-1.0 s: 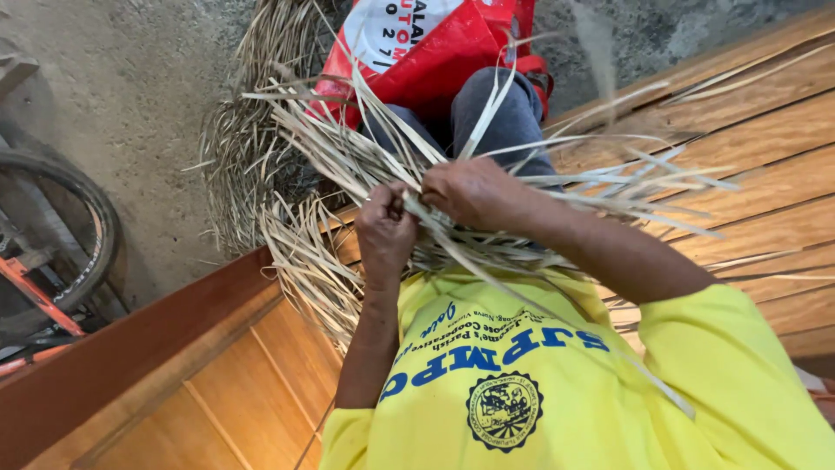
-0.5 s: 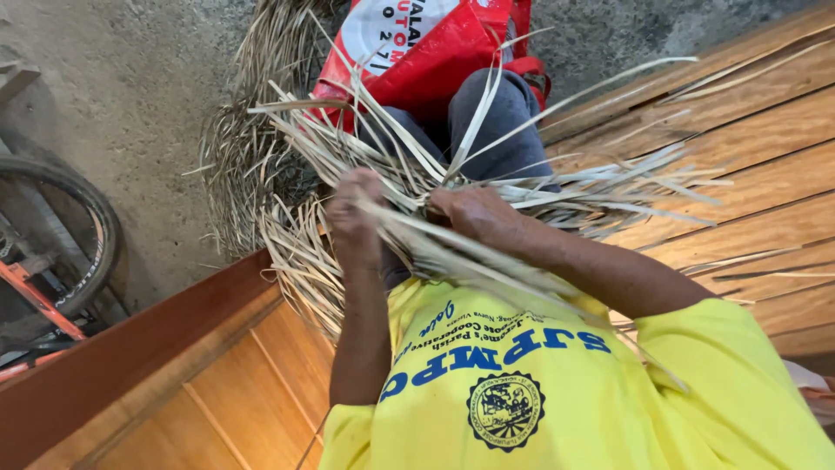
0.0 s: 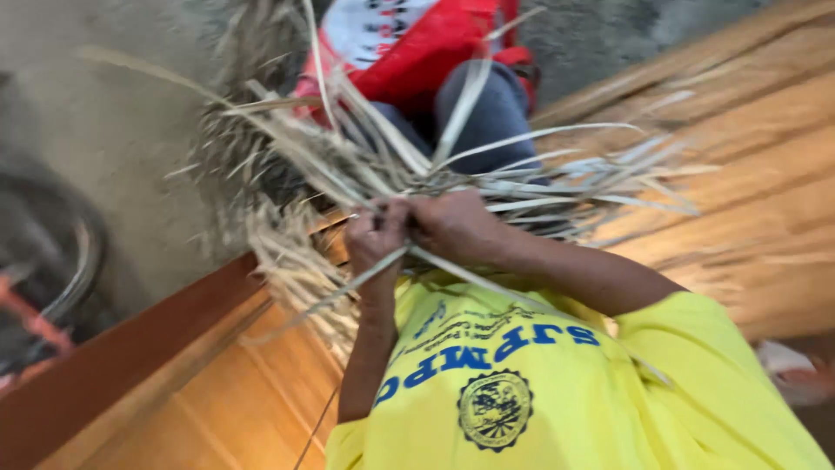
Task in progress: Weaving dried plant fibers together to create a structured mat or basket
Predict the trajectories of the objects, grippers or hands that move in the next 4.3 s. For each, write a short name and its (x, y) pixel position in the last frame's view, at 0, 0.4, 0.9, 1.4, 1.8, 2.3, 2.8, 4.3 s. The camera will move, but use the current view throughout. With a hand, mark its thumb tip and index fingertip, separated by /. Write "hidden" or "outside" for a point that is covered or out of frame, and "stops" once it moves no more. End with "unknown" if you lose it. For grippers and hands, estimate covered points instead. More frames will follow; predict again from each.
partly woven dried fiber piece: (411, 209) (425, 215) (438, 209) (423, 213) (410, 209) (410, 221) stops
loose dried fiber strip: (724, 65) (724, 65) (724, 65) (682, 74) (771, 33) hidden hidden hidden
left hand: (403, 204)/(393, 206) (385, 200)/(382, 208) (398, 202)/(395, 210) (393, 222)/(383, 215) (379, 231)/(338, 214) (380, 250)/(377, 248) (373, 203)/(363, 203) (388, 199)/(397, 195)
right hand: (413, 233)/(419, 220) (510, 245)/(521, 241) (790, 155)/(790, 157) (647, 93)/(644, 86) (765, 35)/(761, 36) (398, 225)/(394, 219) (408, 199)/(404, 197) (415, 209)/(399, 203)

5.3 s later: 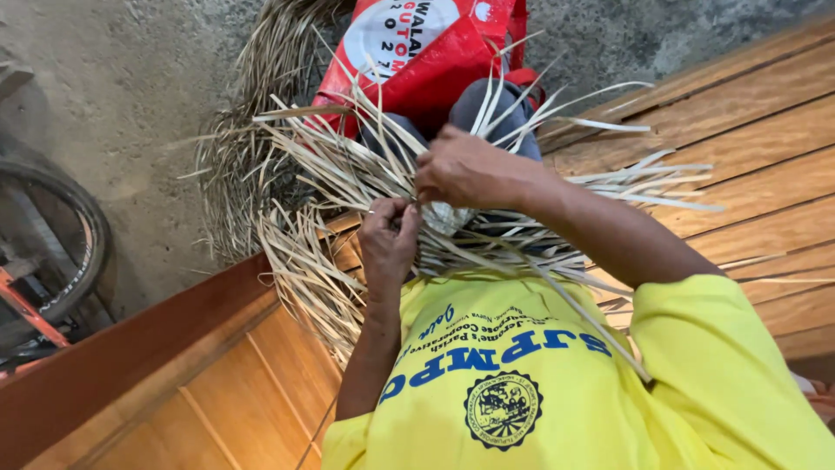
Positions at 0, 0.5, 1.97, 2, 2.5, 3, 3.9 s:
partly woven dried fiber piece: (438, 215) (435, 223) (415, 217) (418, 216) (439, 215) (459, 209) (461, 193)
left hand: (416, 208)/(414, 213) (398, 206)/(403, 227) (353, 252)/(356, 252) (357, 262)/(362, 267) (340, 221)/(374, 187) (237, 233)/(243, 215) (432, 179)/(425, 186)
right hand: (417, 201)/(433, 190) (447, 271)/(447, 261) (475, 256)/(469, 172) (479, 248)/(469, 173) (498, 205)/(472, 182) (501, 196)/(482, 180) (729, 290)/(756, 287)

